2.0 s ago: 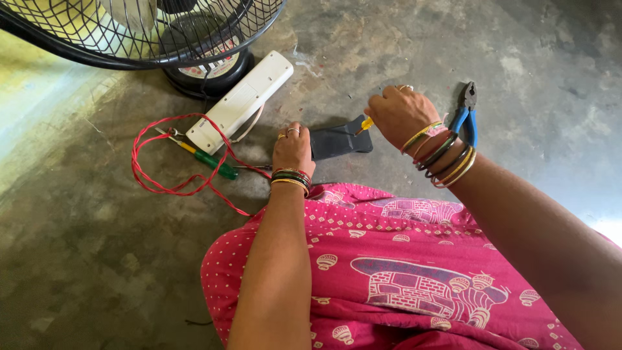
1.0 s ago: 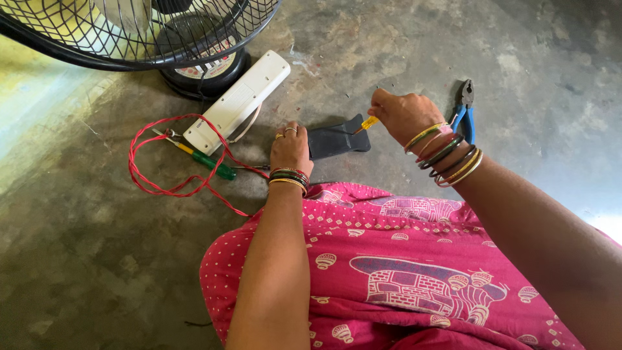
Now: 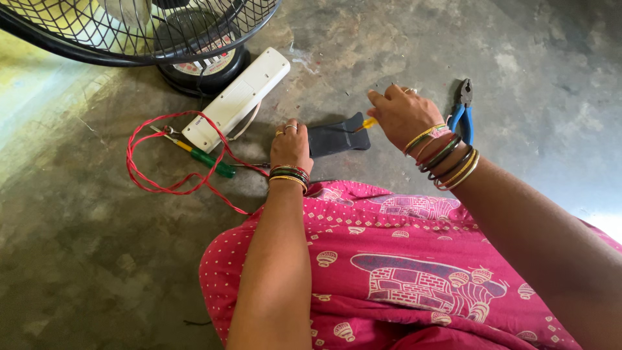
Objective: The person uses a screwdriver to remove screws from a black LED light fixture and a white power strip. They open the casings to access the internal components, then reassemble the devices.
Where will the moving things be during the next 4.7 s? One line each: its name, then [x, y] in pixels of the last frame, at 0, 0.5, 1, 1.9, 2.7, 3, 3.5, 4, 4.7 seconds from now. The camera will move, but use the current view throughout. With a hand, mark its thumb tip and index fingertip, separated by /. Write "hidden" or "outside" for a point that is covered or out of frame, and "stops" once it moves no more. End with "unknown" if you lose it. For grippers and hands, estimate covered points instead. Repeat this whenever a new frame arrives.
right hand: [372, 114]/[374, 98] [388, 120]/[376, 121] [371, 117]/[392, 122] [371, 110]/[389, 114] [371, 111]/[388, 110] [377, 107]/[386, 112] [379, 120]/[381, 112] [365, 114]/[375, 114] [361, 118]/[385, 131]

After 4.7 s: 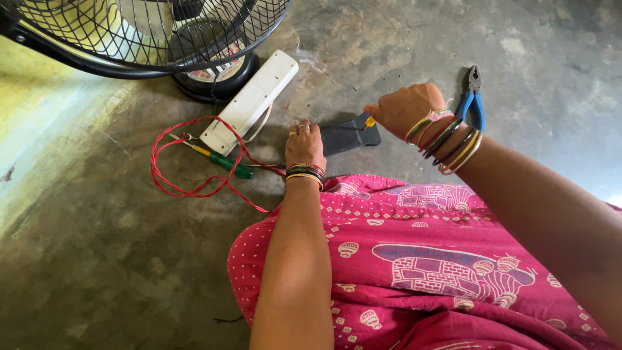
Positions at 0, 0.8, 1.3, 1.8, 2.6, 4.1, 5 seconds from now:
black LED light fixture: [339, 137] [337, 138] [335, 137] [327, 121] [361, 116] [352, 142] [355, 142]
yellow-handled screwdriver: [371, 122] [372, 125] [371, 124] [412, 109] [437, 143] [410, 126] [409, 124]
left hand: [314, 151]/[312, 129] [313, 153]/[310, 129] [310, 145]/[309, 127] [320, 150]/[300, 129] [367, 151]/[364, 117] [360, 163]/[349, 127] [363, 164]/[352, 128]
right hand: [373, 111]/[397, 121] [378, 126]/[381, 120] [374, 120]/[387, 124] [429, 113]/[420, 120] [451, 147]/[442, 150] [430, 129]/[410, 127] [427, 128]/[412, 130]

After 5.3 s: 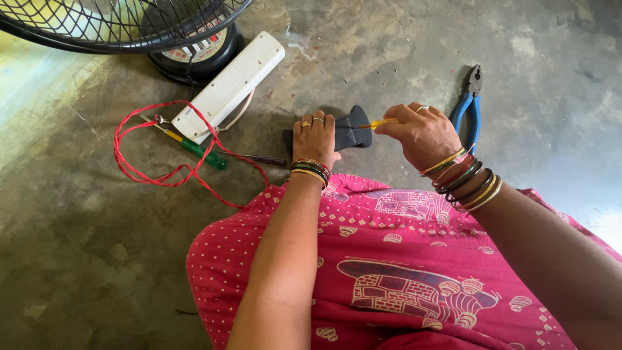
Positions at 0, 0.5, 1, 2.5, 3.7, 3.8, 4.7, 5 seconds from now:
black LED light fixture: [329, 133] [330, 133] [329, 133] [329, 132] [329, 133] [330, 133] [384, 123] [396, 170]
yellow-handled screwdriver: [378, 124] [379, 124] [378, 124] [370, 119] [403, 129] [406, 126] [534, 161] [611, 247]
left hand: [336, 157]/[327, 118] [337, 157]/[328, 117] [336, 157]/[328, 116] [336, 156]/[328, 114] [333, 157]/[327, 117] [333, 156]/[327, 116] [375, 151]/[395, 100] [383, 193]/[415, 153]
right hand: [397, 131]/[379, 131] [398, 130]/[380, 131] [397, 128]/[379, 130] [372, 114]/[395, 110] [414, 134]/[416, 128] [409, 135]/[415, 126] [554, 173]/[561, 161] outside

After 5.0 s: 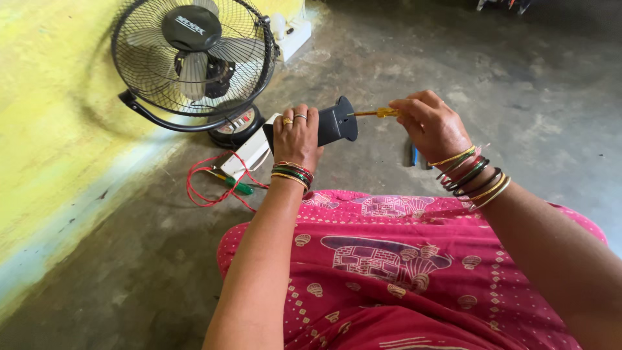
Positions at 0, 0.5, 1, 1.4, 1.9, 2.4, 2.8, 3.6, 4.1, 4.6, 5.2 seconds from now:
black LED light fixture: [313, 127] [317, 131] [333, 149] [333, 162] stops
yellow-handled screwdriver: [381, 113] [392, 123] [386, 138] [374, 146] [368, 149] stops
left hand: [317, 147]/[312, 112] [316, 144]/[316, 116] [329, 153]/[334, 137] [330, 162]/[332, 152] stops
right hand: [398, 118]/[393, 103] [412, 129]/[406, 117] [398, 145]/[397, 134] [385, 148]/[383, 141] [378, 150]/[375, 146] [377, 151]/[374, 146] [374, 154]/[372, 148] stops

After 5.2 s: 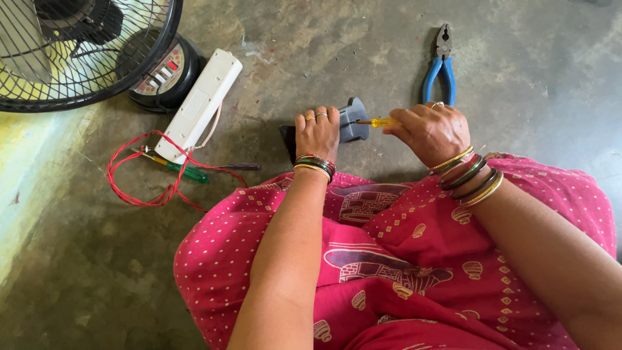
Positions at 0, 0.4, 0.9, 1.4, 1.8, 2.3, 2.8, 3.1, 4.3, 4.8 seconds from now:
right hand: [385, 130]/[396, 119] [396, 128]/[399, 114] [392, 127]/[395, 119] [392, 129]/[401, 118] [389, 128]/[390, 117] [393, 130]/[402, 120] [393, 127]/[395, 115] [391, 131]/[405, 127] [384, 134]/[391, 125] [383, 140]/[385, 127]

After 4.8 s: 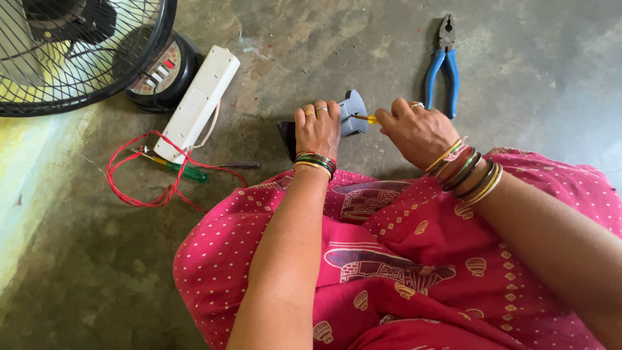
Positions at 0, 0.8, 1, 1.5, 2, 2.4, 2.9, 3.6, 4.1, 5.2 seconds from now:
black LED light fixture: [325, 122] [325, 123] [325, 124] [321, 125] [320, 123] [321, 125] [323, 128] [313, 139] [338, 114] [360, 101]
yellow-handled screwdriver: [372, 120] [376, 115] [359, 119] [360, 115] [349, 117] [359, 118] [396, 107] [392, 98] [389, 100] [387, 102]
left hand: [329, 115]/[327, 105] [331, 116]/[329, 104] [331, 116]/[329, 104] [328, 122]/[323, 106] [326, 115]/[323, 103] [326, 119]/[323, 106] [333, 150]/[318, 112] [347, 151]/[332, 103] [361, 132]/[341, 77] [351, 107]/[319, 71]
right hand: [385, 132]/[386, 119] [383, 110]/[386, 114] [375, 130]/[374, 124] [365, 110]/[373, 109] [367, 120]/[361, 114] [364, 124]/[371, 117] [403, 114]/[403, 112] [399, 105]/[396, 105] [388, 108]/[382, 108] [383, 116]/[369, 108]

